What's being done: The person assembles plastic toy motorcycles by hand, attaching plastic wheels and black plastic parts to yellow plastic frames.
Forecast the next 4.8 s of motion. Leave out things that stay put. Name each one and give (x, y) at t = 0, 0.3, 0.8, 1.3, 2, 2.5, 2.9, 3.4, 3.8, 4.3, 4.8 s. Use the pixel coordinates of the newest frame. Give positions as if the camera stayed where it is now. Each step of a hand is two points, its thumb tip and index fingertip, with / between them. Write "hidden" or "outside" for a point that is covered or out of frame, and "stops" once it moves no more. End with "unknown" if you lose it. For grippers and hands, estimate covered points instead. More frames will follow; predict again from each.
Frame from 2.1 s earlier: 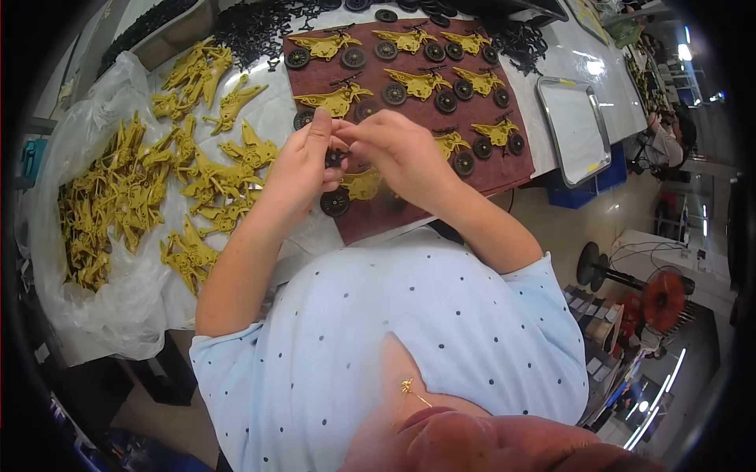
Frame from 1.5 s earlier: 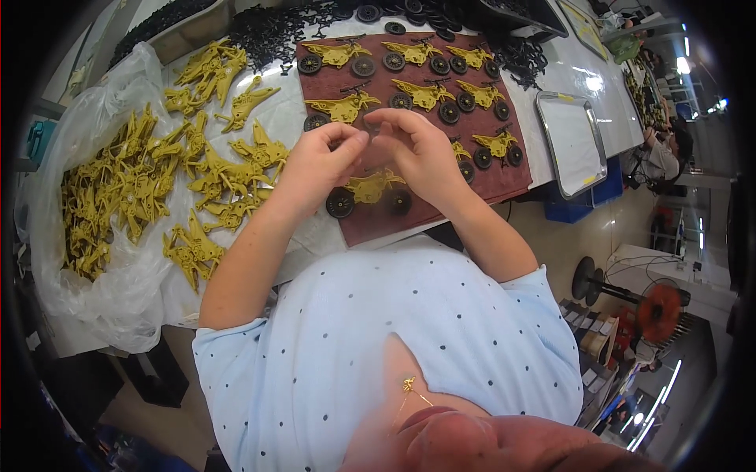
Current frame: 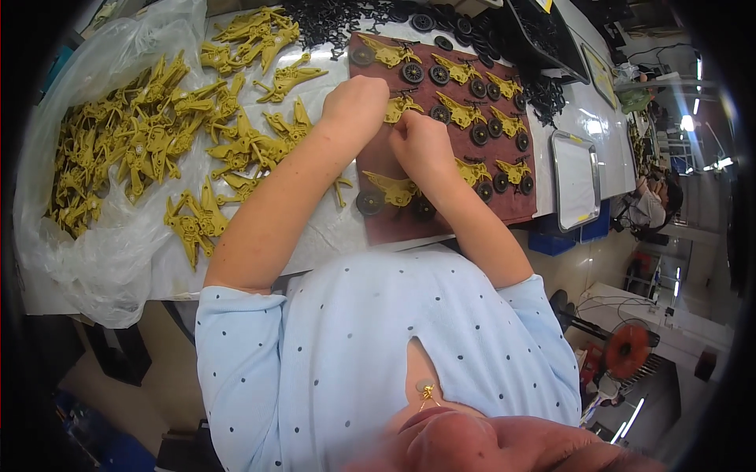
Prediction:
left hand: (384, 102)/(371, 102) (387, 103)/(374, 104) (381, 104)/(380, 100) (384, 103)/(385, 99) (385, 104)/(383, 97) (404, 87)/(382, 94) (454, 64)/(443, 109) (479, 103)/(467, 119) (472, 101)/(461, 105) (441, 115)/(437, 104) (445, 111)/(439, 103)
right hand: (396, 130)/(401, 131) (382, 126)/(388, 126) (401, 127)/(407, 132) (391, 121)/(405, 132) (394, 125)/(396, 145) (407, 119)/(407, 138) (434, 120)/(433, 103) (485, 115)/(480, 107) (487, 123)/(488, 116) (456, 136)/(460, 138) (459, 129)/(460, 134)

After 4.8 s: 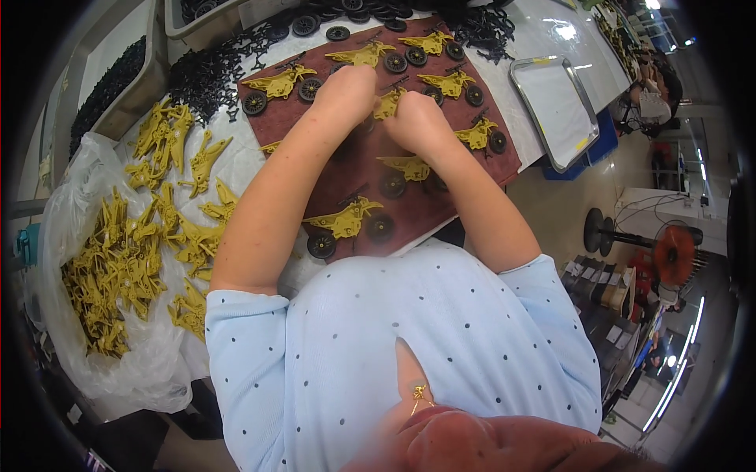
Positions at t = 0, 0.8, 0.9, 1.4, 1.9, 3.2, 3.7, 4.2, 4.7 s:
handful of small black plastic parts: hidden hidden hidden (391, 119) (413, 113) hidden hidden hidden hidden
left hand: (374, 103)/(364, 97) (376, 100)/(366, 95) (376, 95)/(362, 94) (413, 53)/(420, 97) (437, 54)/(442, 98) (426, 82)/(420, 77) (429, 82)/(424, 78) (431, 77)/(429, 75) (454, 22)/(447, 52)
right hand: (394, 116)/(399, 119) (388, 115)/(395, 120) (389, 118)/(396, 128) (402, 112)/(401, 96) (428, 96)/(424, 89) (451, 102)/(455, 103) (459, 99)/(461, 102) (461, 100)/(465, 108) (465, 70)/(465, 72)

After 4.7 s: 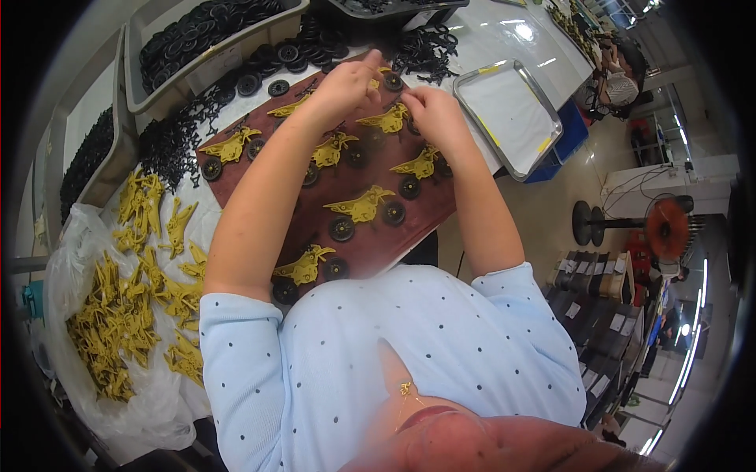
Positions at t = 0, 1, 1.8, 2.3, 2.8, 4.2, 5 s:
left hand: (382, 54)/(383, 84) (358, 66)/(364, 75) (352, 79)/(351, 76) (348, 80)/(348, 80) (348, 76)/(346, 73) (349, 28)/(347, 57) (298, 76)/(302, 89)
right hand: (403, 99)/(406, 100) (372, 72)/(368, 69) (383, 79)/(383, 76) (382, 94)/(385, 92) (383, 88)/(387, 87) (348, 59)/(344, 56) (307, 85)/(306, 77)

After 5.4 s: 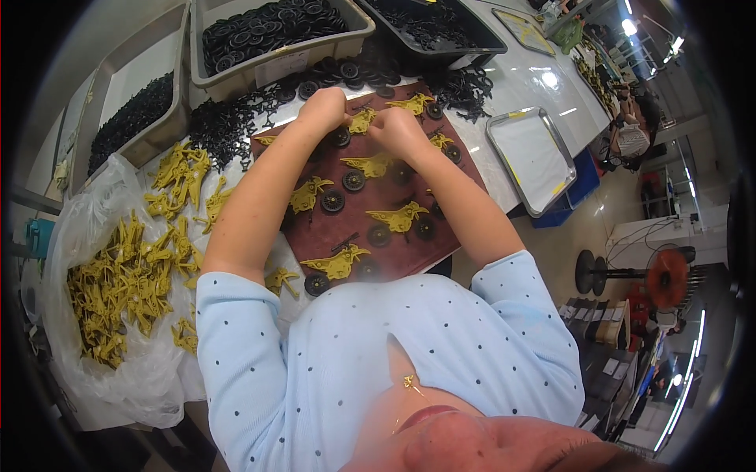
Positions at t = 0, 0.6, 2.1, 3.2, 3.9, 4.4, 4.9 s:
handful of small black plastic parts: hidden hidden hidden hidden hidden (264, 92) (201, 104)
left hand: (346, 122)/(344, 113) (350, 121)/(341, 110) (308, 93)/(306, 110) (283, 135)/(283, 127) (286, 136)/(284, 128) (268, 90)/(257, 92) (207, 110)/(199, 95)
right hand: (371, 129)/(375, 128) (368, 130)/(370, 129) (312, 105)/(314, 108) (296, 148)/(297, 142) (303, 146)/(310, 154) (297, 151)/(310, 151) (351, 187)/(349, 182)

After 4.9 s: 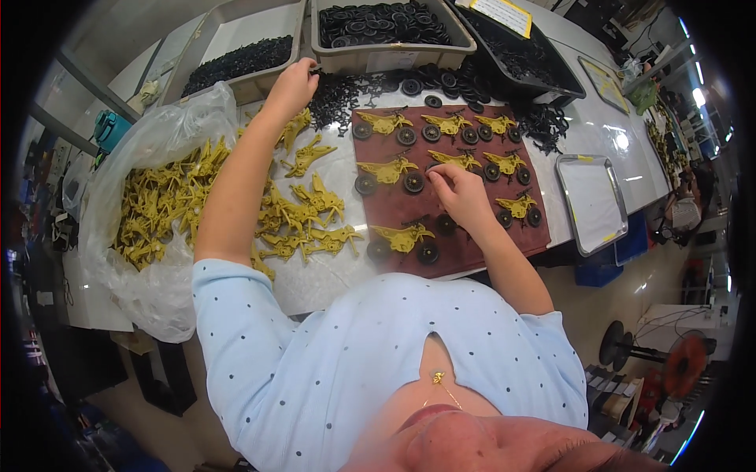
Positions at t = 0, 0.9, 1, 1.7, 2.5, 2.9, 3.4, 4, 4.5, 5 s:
yellow plastic frame half: (320, 197) (324, 176) (328, 175) (423, 191) (408, 235) (409, 235) (408, 236) (411, 237) (409, 238) (406, 241)
left hand: (319, 76)/(314, 62) (320, 192)/(323, 172) (323, 187)/(326, 166) (352, 251)/(363, 227) (387, 250)/(395, 229) (388, 250)/(398, 230) (390, 254)/(397, 234) (391, 253)/(398, 234) (393, 254)/(400, 234) (390, 249)/(399, 227)
right hand: (432, 176)/(431, 172) (447, 209)/(444, 204) (446, 208)/(443, 202) (441, 200)/(437, 187) (417, 234)/(420, 220) (414, 242)/(422, 221) (410, 245)/(416, 219) (414, 249)/(424, 226) (419, 262)/(419, 229) (416, 245)/(409, 226)

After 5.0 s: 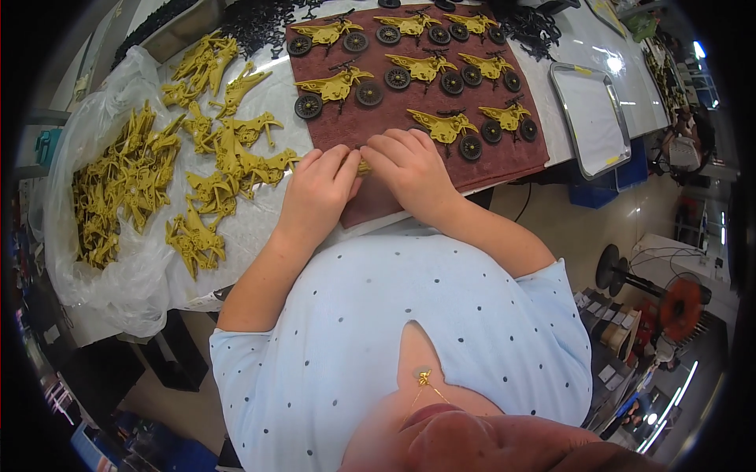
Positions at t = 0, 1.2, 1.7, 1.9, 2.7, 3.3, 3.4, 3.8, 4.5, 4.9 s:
yellow toy motorcycle with black wheels: (364, 169) (381, 175) (380, 175) (373, 170) (362, 152) (368, 159) (369, 162) (369, 167) (379, 180) (380, 189)
yellow plastic frame half: (364, 168) (385, 179) (383, 179) (374, 165) (360, 149) (366, 156) (367, 161) (365, 169) (378, 180) (380, 190)
left hand: (349, 179)/(355, 151) (368, 196)/(370, 162) (372, 197)/(370, 173) (361, 185)/(361, 165) (345, 166)/(337, 137) (360, 171)/(353, 147) (360, 172)/(352, 143) (357, 176)/(351, 155) (365, 205)/(367, 167) (370, 204)/(367, 183)
right hand: (380, 170)/(367, 149) (381, 194)/(381, 154) (383, 192)/(385, 157) (384, 172)/(375, 138) (390, 152)/(377, 134) (384, 163)/(380, 141) (386, 167)/(383, 142) (386, 177)/(384, 151) (388, 147)/(378, 176) (382, 161)/(374, 184)

